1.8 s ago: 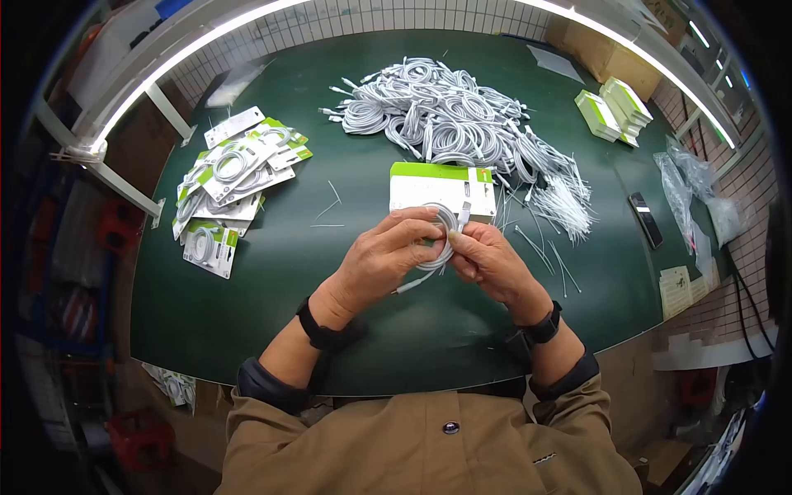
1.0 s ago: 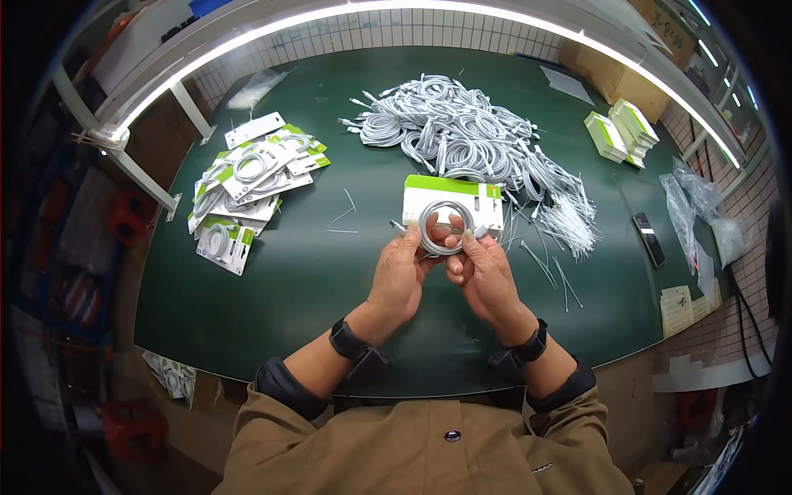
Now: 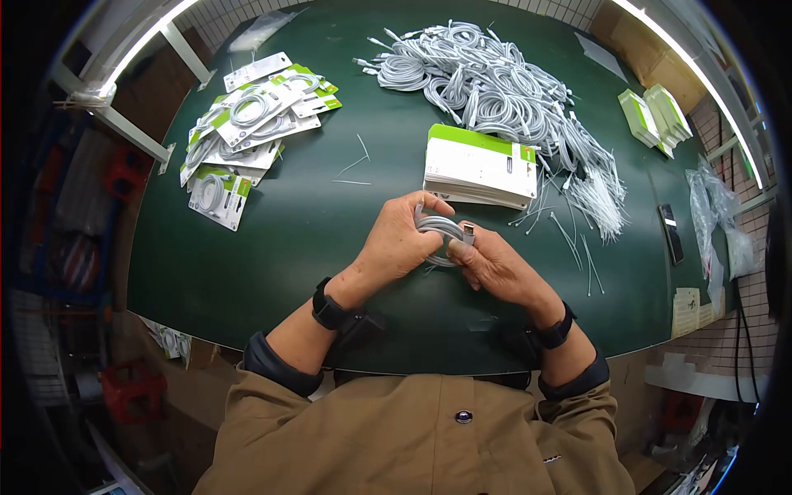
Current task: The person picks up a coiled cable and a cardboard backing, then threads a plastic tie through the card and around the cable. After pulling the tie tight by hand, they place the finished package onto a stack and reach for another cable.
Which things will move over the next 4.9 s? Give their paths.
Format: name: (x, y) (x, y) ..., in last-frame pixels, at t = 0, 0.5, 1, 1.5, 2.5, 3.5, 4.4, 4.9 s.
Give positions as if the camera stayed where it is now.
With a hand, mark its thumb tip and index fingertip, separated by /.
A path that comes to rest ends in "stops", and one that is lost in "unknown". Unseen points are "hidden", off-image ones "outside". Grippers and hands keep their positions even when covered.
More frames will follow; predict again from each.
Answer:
coiled white USB cable: (441, 239) (455, 245) (470, 213) (485, 207) (472, 215) (549, 185) (547, 169) (516, 187)
green and white backing card: (481, 161) (481, 161) (481, 161) (481, 161) (481, 161) (489, 155) (481, 155) (468, 232)
left hand: (437, 235)/(446, 212) (441, 236)/(461, 228) (455, 210)/(462, 150) (488, 252)/(517, 210) (468, 249)/(488, 249) (502, 175)/(490, 140) (483, 170)/(477, 146) (469, 239)/(467, 235)
right hand: (451, 240)/(455, 258) (462, 254)/(461, 264) (490, 217)/(475, 239) (514, 206)/(500, 181) (479, 256)/(485, 231) (553, 200)/(556, 185) (549, 197)/(556, 182) (516, 223)/(521, 210)

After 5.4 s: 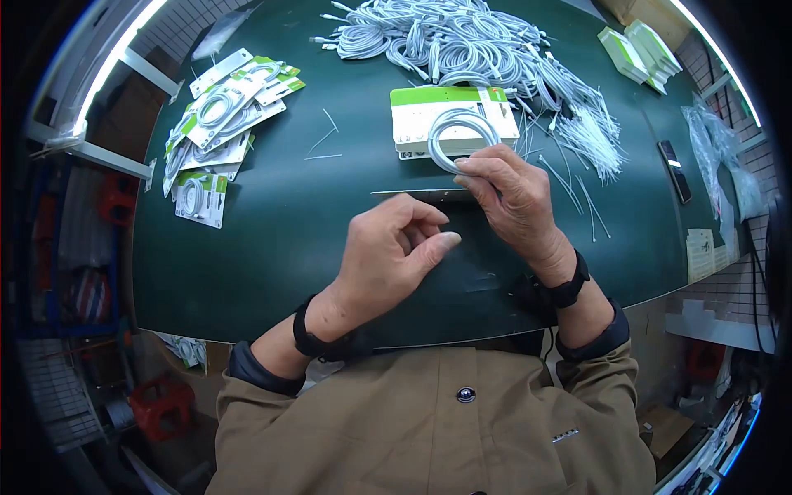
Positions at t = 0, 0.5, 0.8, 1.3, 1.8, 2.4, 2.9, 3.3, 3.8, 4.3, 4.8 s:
coiled white USB cable: (464, 141) (432, 174) (451, 156) (438, 159) (424, 169) (429, 174) (429, 166) (423, 167) (409, 156) (399, 146) (404, 149)
green and white backing card: (431, 193) (417, 204) (443, 174) (435, 172) (419, 177) (426, 188) (423, 182) (419, 180) (410, 166) (409, 158) (413, 157)
left hand: (450, 236)/(439, 220) (415, 222)/(428, 211) (442, 206)/(451, 185) (436, 184)/(446, 172) (422, 173)/(428, 167) (426, 168)/(434, 171) (421, 176)/(423, 165) (417, 175)/(419, 164) (403, 161)/(401, 148) (391, 153)/(387, 139) (398, 155)/(390, 139)
right hand: (466, 179)/(464, 165) (446, 219)/(439, 205) (460, 203)/(455, 184) (447, 210)/(445, 191) (439, 219)/(432, 195) (440, 214)/(439, 198) (437, 213)/(433, 201) (436, 213)/(428, 197) (476, 170)/(470, 154) (560, 182)/(568, 174) (548, 164)/(555, 163)

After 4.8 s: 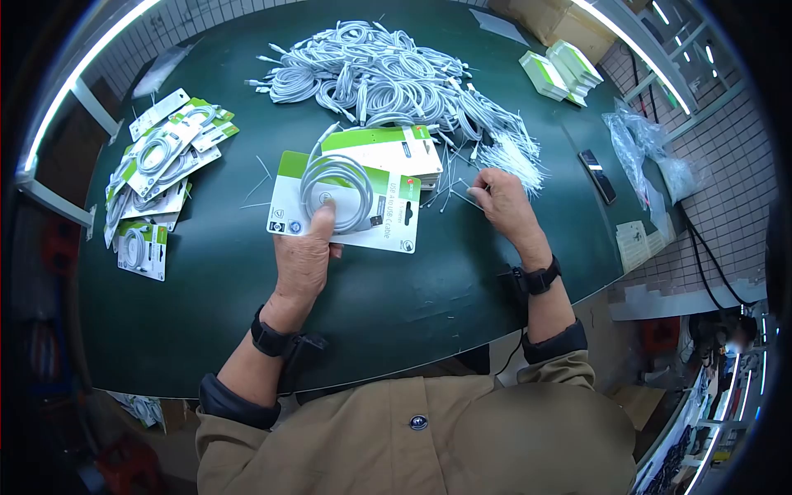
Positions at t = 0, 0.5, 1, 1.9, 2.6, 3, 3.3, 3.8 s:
coiled white USB cable: (337, 194) (368, 224) (444, 296) hidden hidden hidden hidden (390, 239)
green and white backing card: (345, 202) (361, 216) (410, 287) (420, 313) (420, 320) (418, 319) (420, 320) (371, 216)
white plastic zip tie: (474, 189) (477, 157) (417, 190) (436, 225) (415, 238) (414, 250) (416, 268) hidden
left hand: (332, 201)/(324, 185) (355, 236)/(343, 216) (395, 285)/(406, 270) (394, 317)/(419, 296) (398, 318)/(411, 300) (397, 317)/(411, 296) (399, 312)/(414, 292) (375, 244)/(372, 218)
right hand: (472, 192)/(479, 190) (471, 157)/(468, 147) (414, 180)/(416, 186) (434, 233)/(434, 218) (412, 243)/(413, 227) (409, 261)/(413, 248) (415, 284)/(418, 272) (474, 168)/(480, 148)

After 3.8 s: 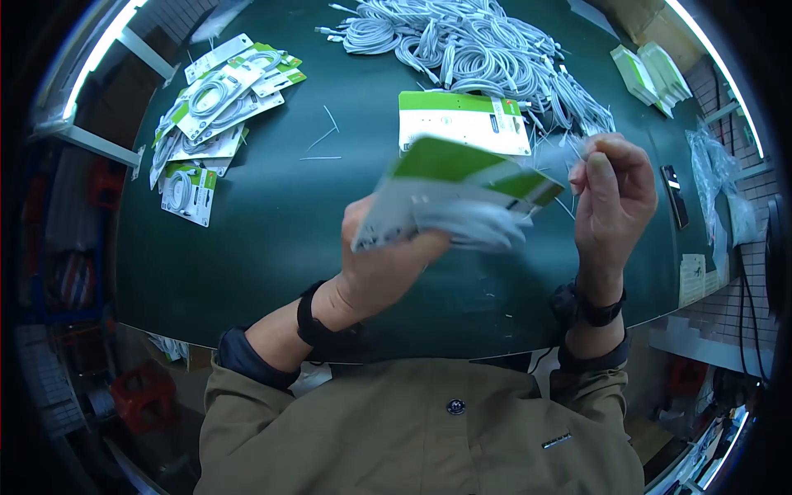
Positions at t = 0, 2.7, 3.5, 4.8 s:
coiled white USB cable: (470, 225) (411, 99) (426, 127) (425, 128)
green and white backing card: (453, 196) (419, 85) (419, 121) (420, 129)
left hand: (451, 227)/(455, 198) (400, 150)/(397, 135) (408, 146)/(397, 121) (412, 145)/(408, 124)
right hand: (579, 167)/(588, 145) (420, 163)/(427, 168) (436, 206)/(430, 194) (431, 233)/(429, 222)

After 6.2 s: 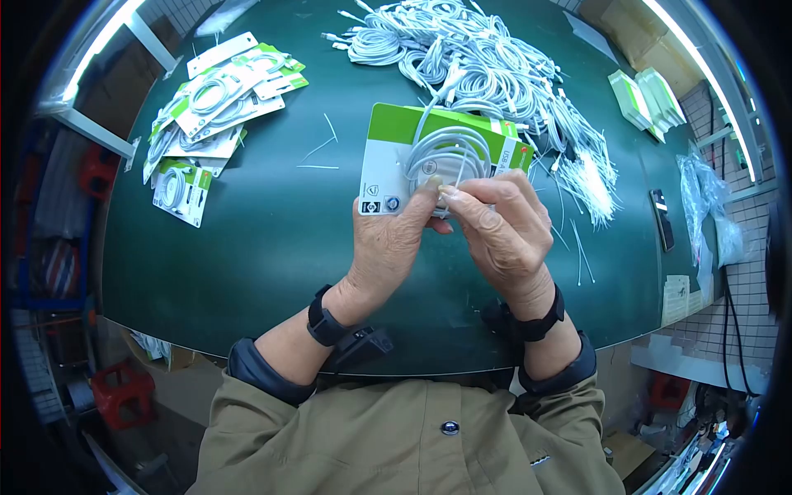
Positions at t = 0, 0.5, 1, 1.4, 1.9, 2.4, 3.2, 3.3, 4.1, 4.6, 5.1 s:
coiled white USB cable: (448, 167) (439, 161) (439, 161) (442, 163) (443, 166) (442, 164) (452, 171) (451, 173) (472, 202) (482, 219) (481, 209)
green and white backing card: (443, 165) (435, 157) (434, 157) (437, 159) (438, 161) (437, 160) (452, 171) (451, 173) (474, 193) (483, 205) (482, 204)
white plastic zip tie: (453, 192) (444, 220) (447, 220) (450, 219) (453, 216) (445, 221) (446, 218) (445, 220) (452, 245) (456, 245) hidden
left hand: (435, 179)/(436, 168) (424, 173)/(424, 159) (424, 175)/(426, 160) (428, 178)/(426, 160) (430, 182)/(423, 156) (430, 177)/(430, 167) (437, 187)/(441, 175) (437, 185)/(440, 172) (454, 207)/(448, 172) (461, 220)/(462, 189) (461, 217)/(458, 188)
right hand: (458, 210)/(449, 189) (457, 228)/(449, 217) (451, 219)/(456, 207) (456, 213)/(458, 204) (458, 204)/(463, 199) (451, 209)/(455, 205) (458, 211)/(457, 200) (455, 215)/(457, 205) (509, 223)/(498, 205) (495, 250)/(488, 230) (464, 249)/(454, 213)

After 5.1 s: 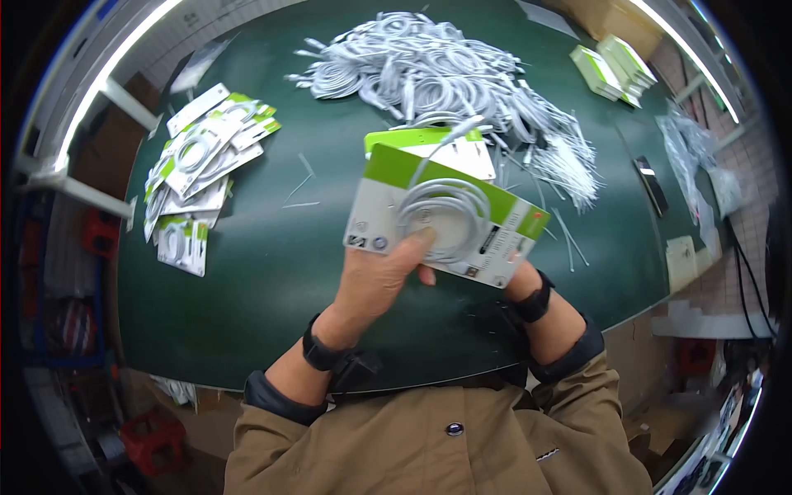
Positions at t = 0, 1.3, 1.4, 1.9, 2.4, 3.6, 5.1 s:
coiled white USB cable: (443, 220) (340, 170) (350, 182) (386, 220) (397, 190) (410, 247) (411, 240)
green and white backing card: (443, 215) (354, 177) (363, 187) (410, 216) (408, 192) (420, 247) (410, 237)
left hand: (425, 232)/(419, 204) (348, 189)/(359, 185) (362, 196)/(372, 191) (395, 227)/(392, 220) (398, 210)/(388, 189) (391, 241)/(401, 207) (393, 238)/(394, 226)
right hand: (443, 259)/(429, 227) (383, 170)/(399, 165) (398, 171)/(407, 168) (445, 191)/(437, 189) (452, 179)/(455, 158) (431, 214)/(425, 177) (434, 233)/(443, 223)

